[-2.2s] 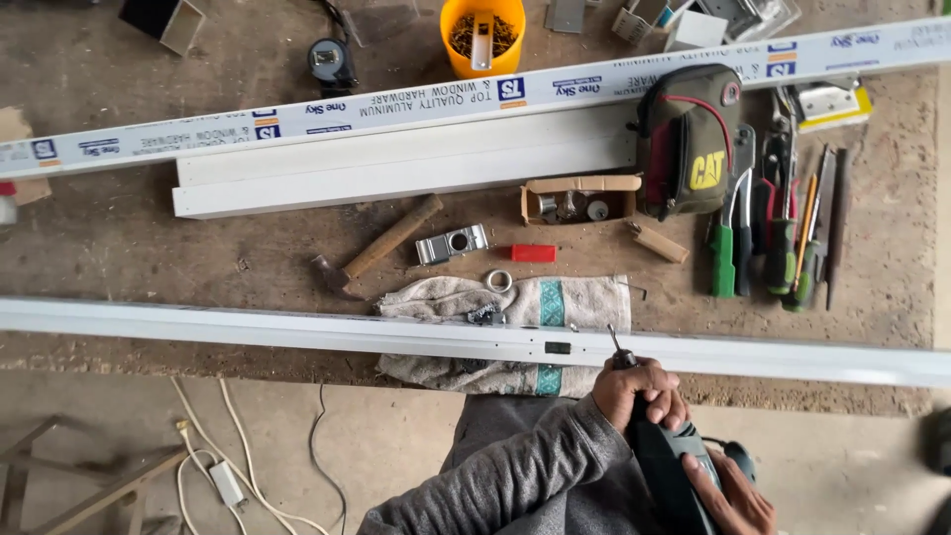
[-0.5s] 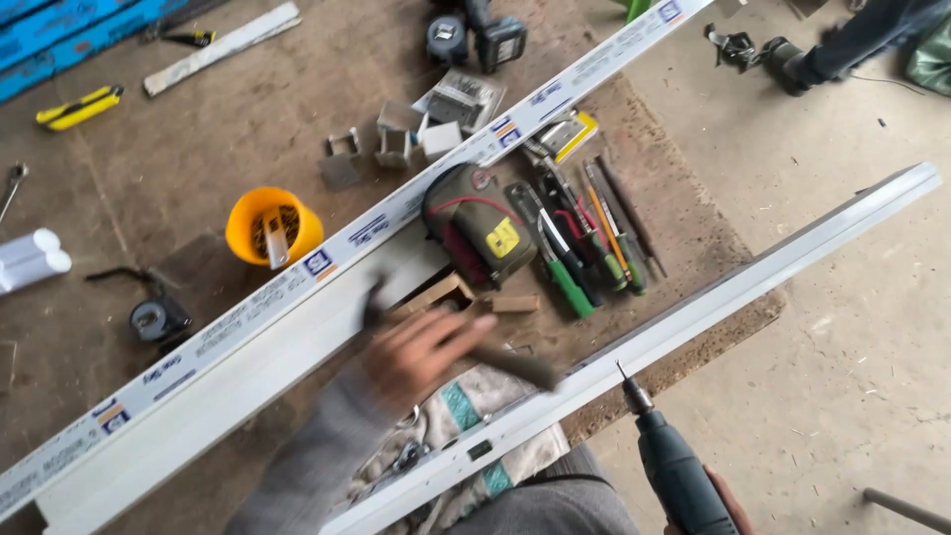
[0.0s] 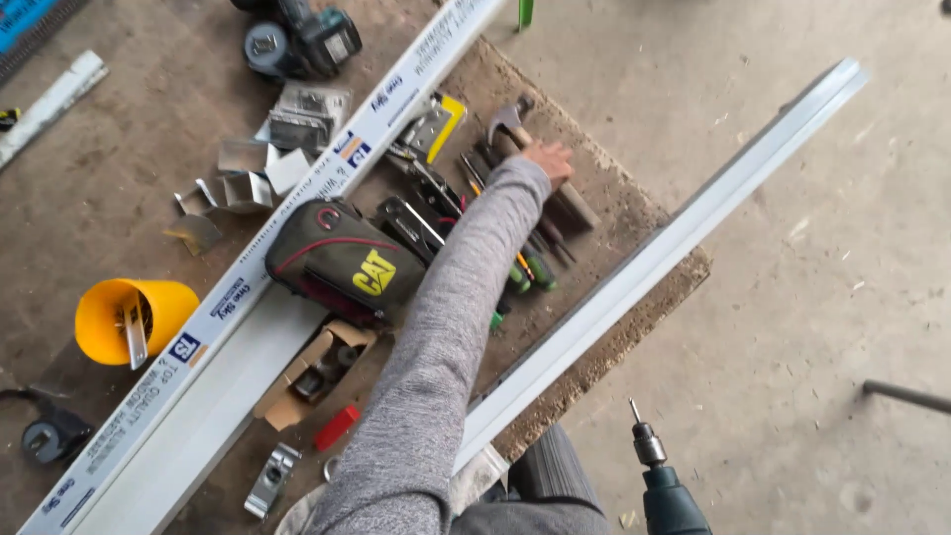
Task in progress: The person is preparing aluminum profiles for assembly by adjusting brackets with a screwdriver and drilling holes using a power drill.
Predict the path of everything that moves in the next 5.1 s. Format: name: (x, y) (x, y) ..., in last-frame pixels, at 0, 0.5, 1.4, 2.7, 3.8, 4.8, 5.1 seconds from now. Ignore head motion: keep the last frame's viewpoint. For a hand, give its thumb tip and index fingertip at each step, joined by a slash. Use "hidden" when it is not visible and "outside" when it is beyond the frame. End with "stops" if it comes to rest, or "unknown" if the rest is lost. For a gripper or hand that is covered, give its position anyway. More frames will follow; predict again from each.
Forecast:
dark teal power drill: (581, 524) outside outside outside outside outside outside
claw hammer with wooden handle: (538, 160) (555, 169) stops
long white aluminum profile with lock cutout: (624, 290) (624, 290) (429, 495) (438, 508) (417, 527) (415, 533) (409, 534)
short drill bit: (498, 430) (455, 475) outside outside outside outside outside
left hand: (556, 173)/(560, 181) (352, 470)/(356, 446) outside/(377, 504) (419, 530)/(382, 499) (417, 534)/(376, 505) (415, 533)/(375, 508) (404, 523)/(374, 507)

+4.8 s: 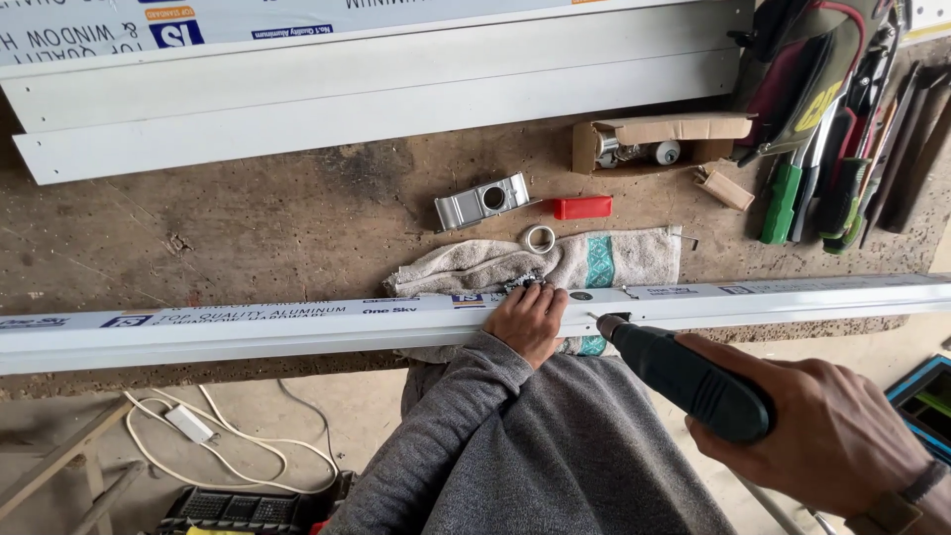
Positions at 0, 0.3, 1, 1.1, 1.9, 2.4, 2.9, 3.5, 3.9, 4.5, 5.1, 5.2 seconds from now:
dark teal power drill: (687, 380) (686, 374) (778, 434) (776, 451) (747, 456) (898, 393) (866, 364) (782, 251) (779, 253) (783, 263) (806, 337) (763, 373)
long white aluminum profile with lock cutout: (475, 321) (475, 318) (473, 320) (473, 318) (512, 311) stops
small clear plastic bag of parts: hidden hidden hidden hidden hidden hidden hidden (658, 180) (695, 302) (688, 294) (651, 219) (651, 219)
short drill bit: (591, 315) (588, 313) (640, 314) (646, 335) (648, 344) (859, 271) (862, 245) (860, 155) (862, 161) (902, 185) (842, 223) (832, 229)
left hand: (562, 333)/(561, 291) (565, 320)/(561, 290) (572, 351)/(576, 279) (552, 347)/(543, 287) (549, 240)/(556, 222) (611, 170)/(619, 154) (578, 151)/(581, 156) (631, 219)/(639, 214) (664, 317)/(674, 320) (660, 304)/(652, 283) (760, 264)/(743, 265) (800, 268)/(818, 284)
right hand: (699, 428)/(681, 335) (705, 428)/(670, 324) (774, 475)/(770, 371) (764, 498)/(775, 398) (730, 500)/(755, 415) (849, 454)/(909, 377) (820, 424)/(866, 344) (711, 299)/(761, 235) (709, 293)/(756, 236) (725, 315)/(712, 276) (756, 421)/(844, 307) (704, 440)/(787, 334)

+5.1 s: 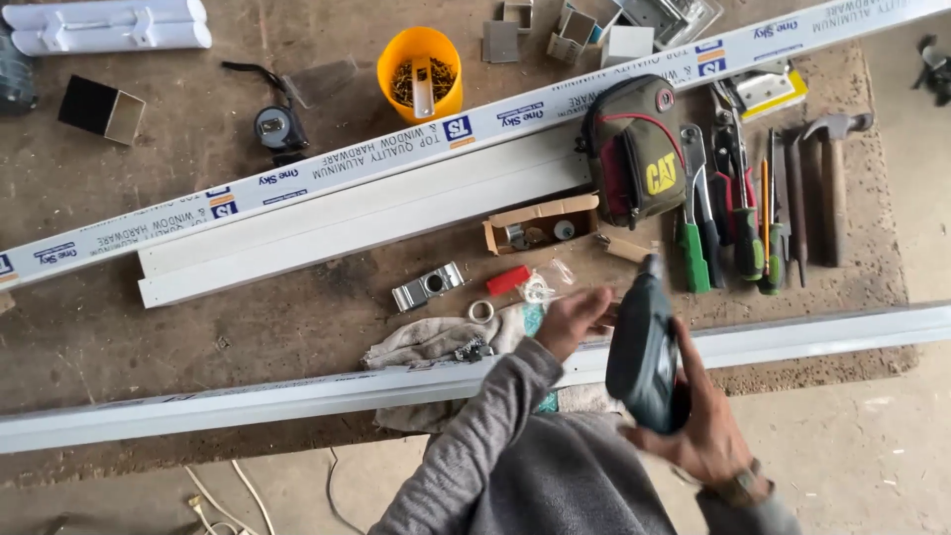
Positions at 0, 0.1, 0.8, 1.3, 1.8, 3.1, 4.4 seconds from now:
dark teal power drill: (643, 349) (625, 389) (639, 393) (652, 382) (639, 381) (696, 249) (693, 256)
small narrow tan drill bit box: (626, 250) (626, 250) (626, 250) (626, 250) (626, 250) (611, 297) (620, 306)
short drill bit: (633, 251) (626, 257) (637, 267) (637, 268) (616, 268) hidden hidden
left hand: (605, 297)/(622, 305) (619, 292)/(657, 306) (669, 318)/(655, 329) (680, 297)/(662, 311) (649, 305)/(643, 309) (605, 308)/(604, 295) (579, 292)/(617, 293)
right hand: (625, 435)/(684, 322) (611, 472)/(656, 356) (636, 453)/(657, 369) (630, 445)/(650, 372) (657, 420)/(630, 371) (658, 306)/(684, 231) (615, 301)/(634, 295)

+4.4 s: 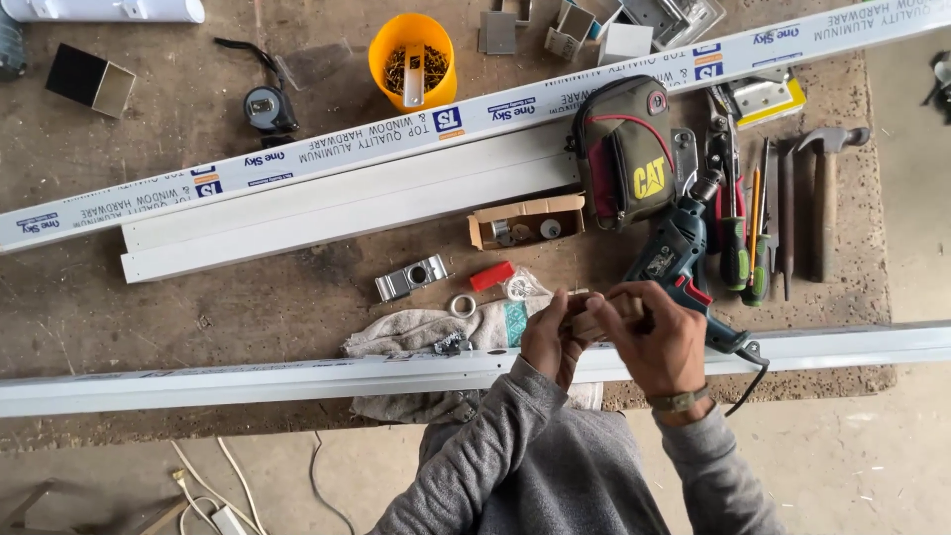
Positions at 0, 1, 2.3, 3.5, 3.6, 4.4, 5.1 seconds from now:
dark teal power drill: (673, 260) (673, 260) (668, 372) (653, 435) (646, 445) (635, 456) (639, 480)
small narrow tan drill bit box: (597, 308) (598, 311) hidden (576, 271) stops
thin long drill bit: hidden hidden (686, 244) hidden hidden (633, 293) (613, 332)
left hand: (559, 291)/(597, 294) (600, 333)/(609, 329) (689, 216)/(695, 199) (624, 287)/(629, 304) (633, 291)/(639, 315) (631, 294)/(644, 328) (677, 391)/(647, 409)
right hand: (592, 302)/(611, 297) (607, 292)/(589, 291) (648, 426)/(682, 391) (635, 490)/(721, 426) (612, 484)/(694, 425) (601, 477)/(666, 443) (630, 505)/(663, 475)

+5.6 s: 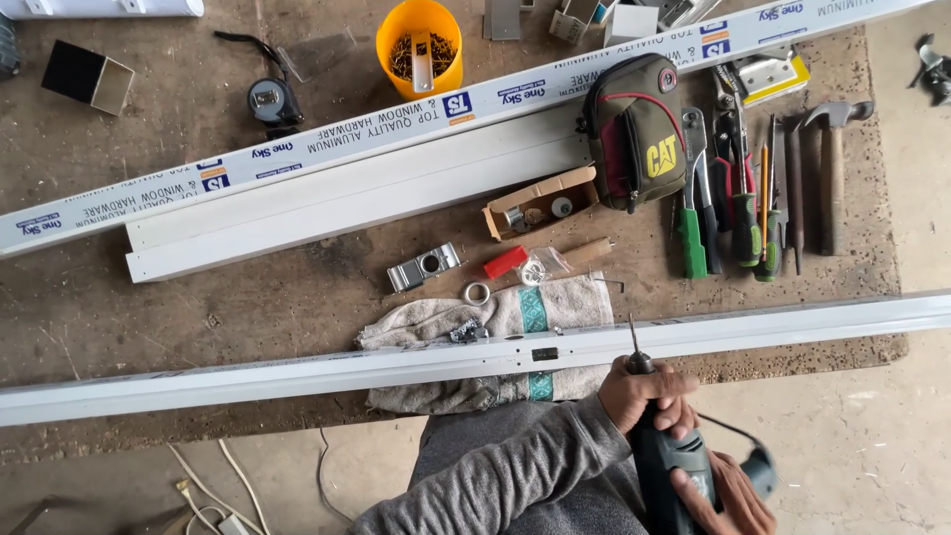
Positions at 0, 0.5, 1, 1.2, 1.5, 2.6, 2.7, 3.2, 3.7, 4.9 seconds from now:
dark teal power drill: (672, 464) (650, 464) (594, 464) (540, 450) (524, 448) (514, 430) (518, 428) (512, 421) (508, 416) (492, 392)
long white aluminum profile with lock cutout: (475, 360) (475, 360) (428, 361) (424, 363) (424, 364) (417, 365) stops
thin long drill bit: (633, 333) (599, 340) (498, 352) (465, 367) (455, 365) (452, 362) (454, 362) (446, 361) (447, 360) hidden
left hand: (698, 386)/(663, 405) (655, 393)/(632, 406) (492, 374)/(471, 340) (483, 381)/(465, 340) stops
right hand: (686, 481)/(673, 468) outside/(655, 466) (590, 515)/(597, 430) (546, 507)/(547, 417) (526, 503)/(531, 412) outside/(487, 406) outside/(491, 410) (545, 450)/(474, 417) (546, 448)/(475, 411) (506, 436)/(489, 358)

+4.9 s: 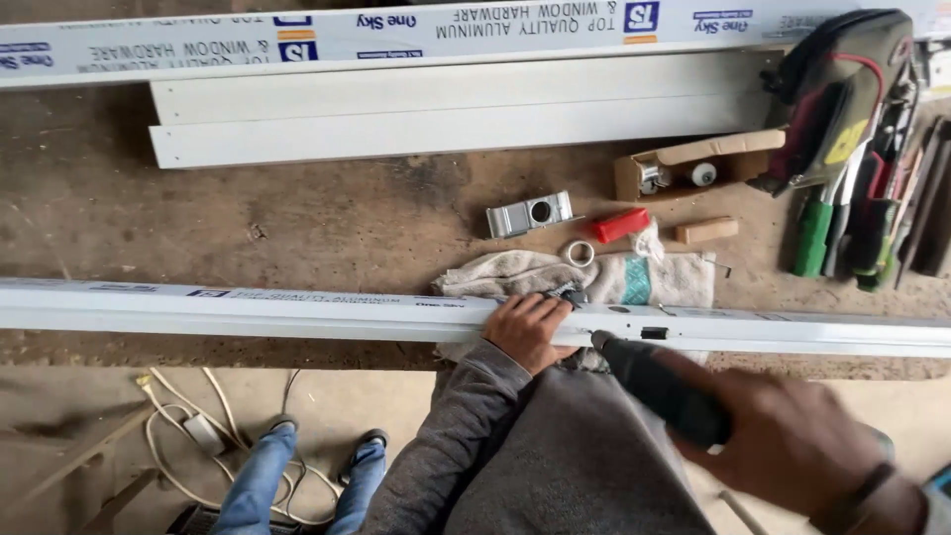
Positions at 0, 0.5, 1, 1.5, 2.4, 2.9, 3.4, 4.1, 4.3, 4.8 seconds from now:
dark teal power drill: (661, 386) (842, 455) (809, 443) (802, 436) (796, 431) (799, 426) (802, 416) (781, 378) (800, 402) (752, 396)
long white aluminum profile with lock cutout: (505, 321) (521, 324) (539, 328) stops
right hand: (682, 440)/(657, 347) (835, 502)/(842, 410) (818, 492)/(830, 405) (802, 487)/(809, 389) (824, 487)/(759, 411) (840, 476)/(758, 406) (838, 460)/(761, 400) (801, 403)/(746, 339) (823, 447)/(806, 364) (765, 444)/(744, 358)

